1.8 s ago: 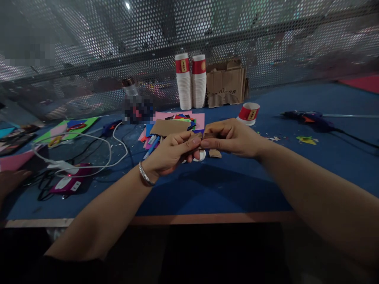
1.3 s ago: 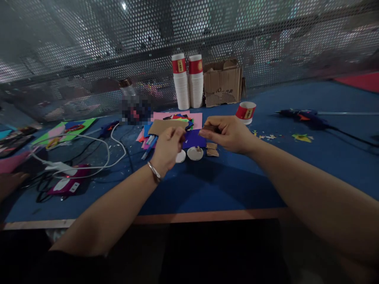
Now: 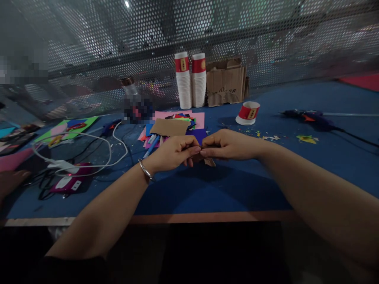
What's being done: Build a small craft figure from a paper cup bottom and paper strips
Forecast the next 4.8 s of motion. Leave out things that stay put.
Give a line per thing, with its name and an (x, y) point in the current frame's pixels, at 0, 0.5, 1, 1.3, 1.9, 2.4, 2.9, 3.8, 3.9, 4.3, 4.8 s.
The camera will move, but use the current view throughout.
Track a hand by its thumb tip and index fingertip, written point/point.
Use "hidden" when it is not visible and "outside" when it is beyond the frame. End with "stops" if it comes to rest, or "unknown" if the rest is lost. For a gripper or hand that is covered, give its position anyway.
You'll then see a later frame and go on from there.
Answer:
small dark thread snips: hidden hidden hidden hidden hidden hidden hidden (225, 136) (218, 133) (203, 132) (199, 128)
small trimmed cardboard piece: (198, 154) (197, 153) (199, 141) (198, 139) (200, 136) (177, 131) (194, 140) (188, 132) (187, 131) (192, 130) (190, 130)
square brown cardboard scrap: hidden hidden hidden hidden hidden (215, 126) (199, 169) stops
left hand: (206, 151)/(198, 155) (208, 143)/(196, 155) (206, 132)/(198, 144) (204, 133)/(196, 145) (208, 134)/(199, 144) (186, 128)/(184, 137) (206, 150)/(204, 137) (190, 134)/(189, 131) (190, 133)/(189, 130) (194, 130)/(191, 128) (191, 129)/(188, 127)
right hand: (200, 157)/(211, 160) (197, 152)/(220, 157) (199, 143)/(217, 149) (197, 146)/(209, 147) (201, 146)/(207, 147) (202, 131)/(220, 136) (196, 138)/(212, 150) (219, 130)/(222, 134) (213, 130)/(216, 133) (200, 138)/(202, 133) (194, 131)/(199, 129)

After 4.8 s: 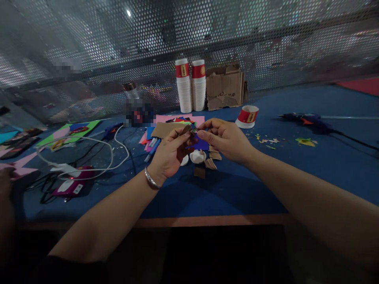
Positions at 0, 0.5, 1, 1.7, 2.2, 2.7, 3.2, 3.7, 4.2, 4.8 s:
small trimmed cardboard piece: (191, 134) (192, 136) (194, 134) (194, 135) (194, 134) (194, 136) (182, 124) (192, 138) (195, 143) (198, 142)
left hand: (192, 133)/(189, 131) (200, 137)/(194, 141) (201, 134)/(196, 139) (201, 135)/(193, 141) (199, 135)/(192, 140) (203, 138)/(194, 143) (192, 127)/(185, 134) (202, 140)/(195, 146) (201, 145)/(198, 149) (204, 142)/(198, 150)
right hand: (195, 134)/(200, 133) (194, 141)/(200, 137) (196, 140)/(203, 136) (196, 138)/(203, 142) (197, 135)/(204, 143) (200, 140)/(204, 144) (202, 132)/(207, 138) (199, 137)/(206, 135) (206, 139)/(208, 141) (203, 149)/(207, 151)

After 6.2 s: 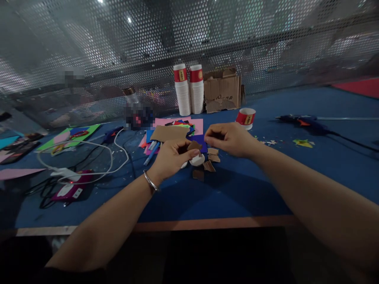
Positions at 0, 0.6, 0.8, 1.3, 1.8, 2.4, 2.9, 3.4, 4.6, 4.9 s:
small dark thread snips: hidden (225, 143) (220, 134) (201, 133) (200, 139) (201, 141) (200, 141) (199, 140) (201, 136) (203, 138)
small trimmed cardboard piece: (194, 147) (189, 141) (188, 142) (189, 139) (192, 144) stops
left hand: (202, 152)/(196, 154) (196, 146)/(194, 143) (196, 145)/(191, 143) (195, 141)/(189, 141) (197, 145)/(191, 143) (199, 146)/(195, 146) (200, 147)/(196, 147) (201, 145)/(196, 146) (202, 145)/(195, 149) (206, 147)/(198, 151)
right hand: (207, 140)/(208, 143) (223, 146)/(229, 146) (219, 139)/(223, 139) (198, 139)/(203, 141) (194, 148)/(201, 145) (195, 149)/(202, 147) (195, 148)/(203, 149) (192, 148)/(202, 148) (196, 146)/(202, 145) (200, 150)/(202, 149)

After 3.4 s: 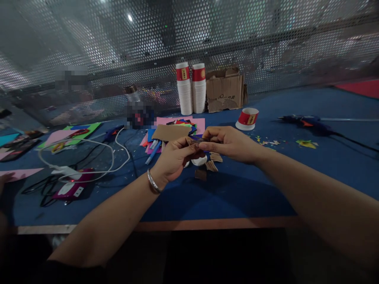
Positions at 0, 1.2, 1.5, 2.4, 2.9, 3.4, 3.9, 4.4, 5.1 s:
small dark thread snips: (202, 140) (204, 136) (206, 138) (218, 129) (208, 131) (204, 134) (202, 137) (204, 126) (205, 140)
left hand: (204, 145)/(199, 146) (206, 145)/(197, 148) (209, 147)/(201, 150) (203, 147)/(192, 148) (209, 155)/(201, 158) (201, 138)/(197, 144) (203, 141)/(201, 148) (204, 142)/(199, 142) (202, 151)/(198, 152)
right hand: (195, 147)/(204, 147) (199, 146)/(205, 145) (202, 150)/(205, 149) (206, 134)/(214, 135) (199, 146)/(207, 148) (199, 138)/(203, 145) (198, 139)/(201, 150) (204, 124)/(215, 141) (194, 147)/(201, 147)

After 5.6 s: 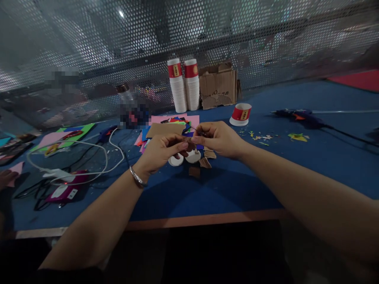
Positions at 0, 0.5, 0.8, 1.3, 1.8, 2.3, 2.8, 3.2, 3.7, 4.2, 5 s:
small dark thread snips: (198, 133) (197, 139) (197, 139) (197, 141) (196, 142) (196, 142) (197, 142) (197, 142) (197, 142) (206, 138) (194, 145)
small trimmed cardboard piece: (187, 145) (175, 154) (176, 155) (177, 159) (178, 159) (176, 157) (178, 161) (177, 161) (178, 160) (177, 161) (177, 164)
left hand: (192, 145)/(190, 145) (174, 153)/(177, 153) (176, 159)/(176, 154) (179, 158)/(176, 157) (183, 161)/(172, 160) (181, 164)/(180, 157) (177, 170)/(178, 155) (178, 167)/(177, 157) (178, 162)/(178, 156) (182, 163)/(175, 160) (186, 155)/(184, 156)
right hand: (188, 142)/(196, 142) (192, 145)/(198, 146) (193, 145)/(198, 146) (195, 147)/(198, 147) (195, 148)/(197, 148) (197, 148)/(199, 148) (197, 148)/(199, 147) (197, 148)/(198, 147) (197, 148)/(199, 147) (205, 144)/(208, 145) (198, 150)/(199, 151)

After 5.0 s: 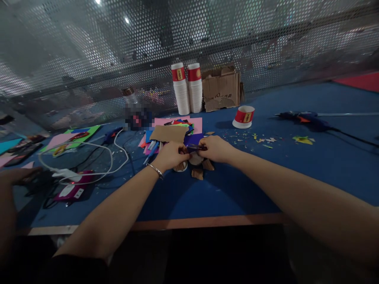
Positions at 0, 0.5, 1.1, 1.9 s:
small dark thread snips: (197, 148) (196, 148) (198, 147) (207, 142)

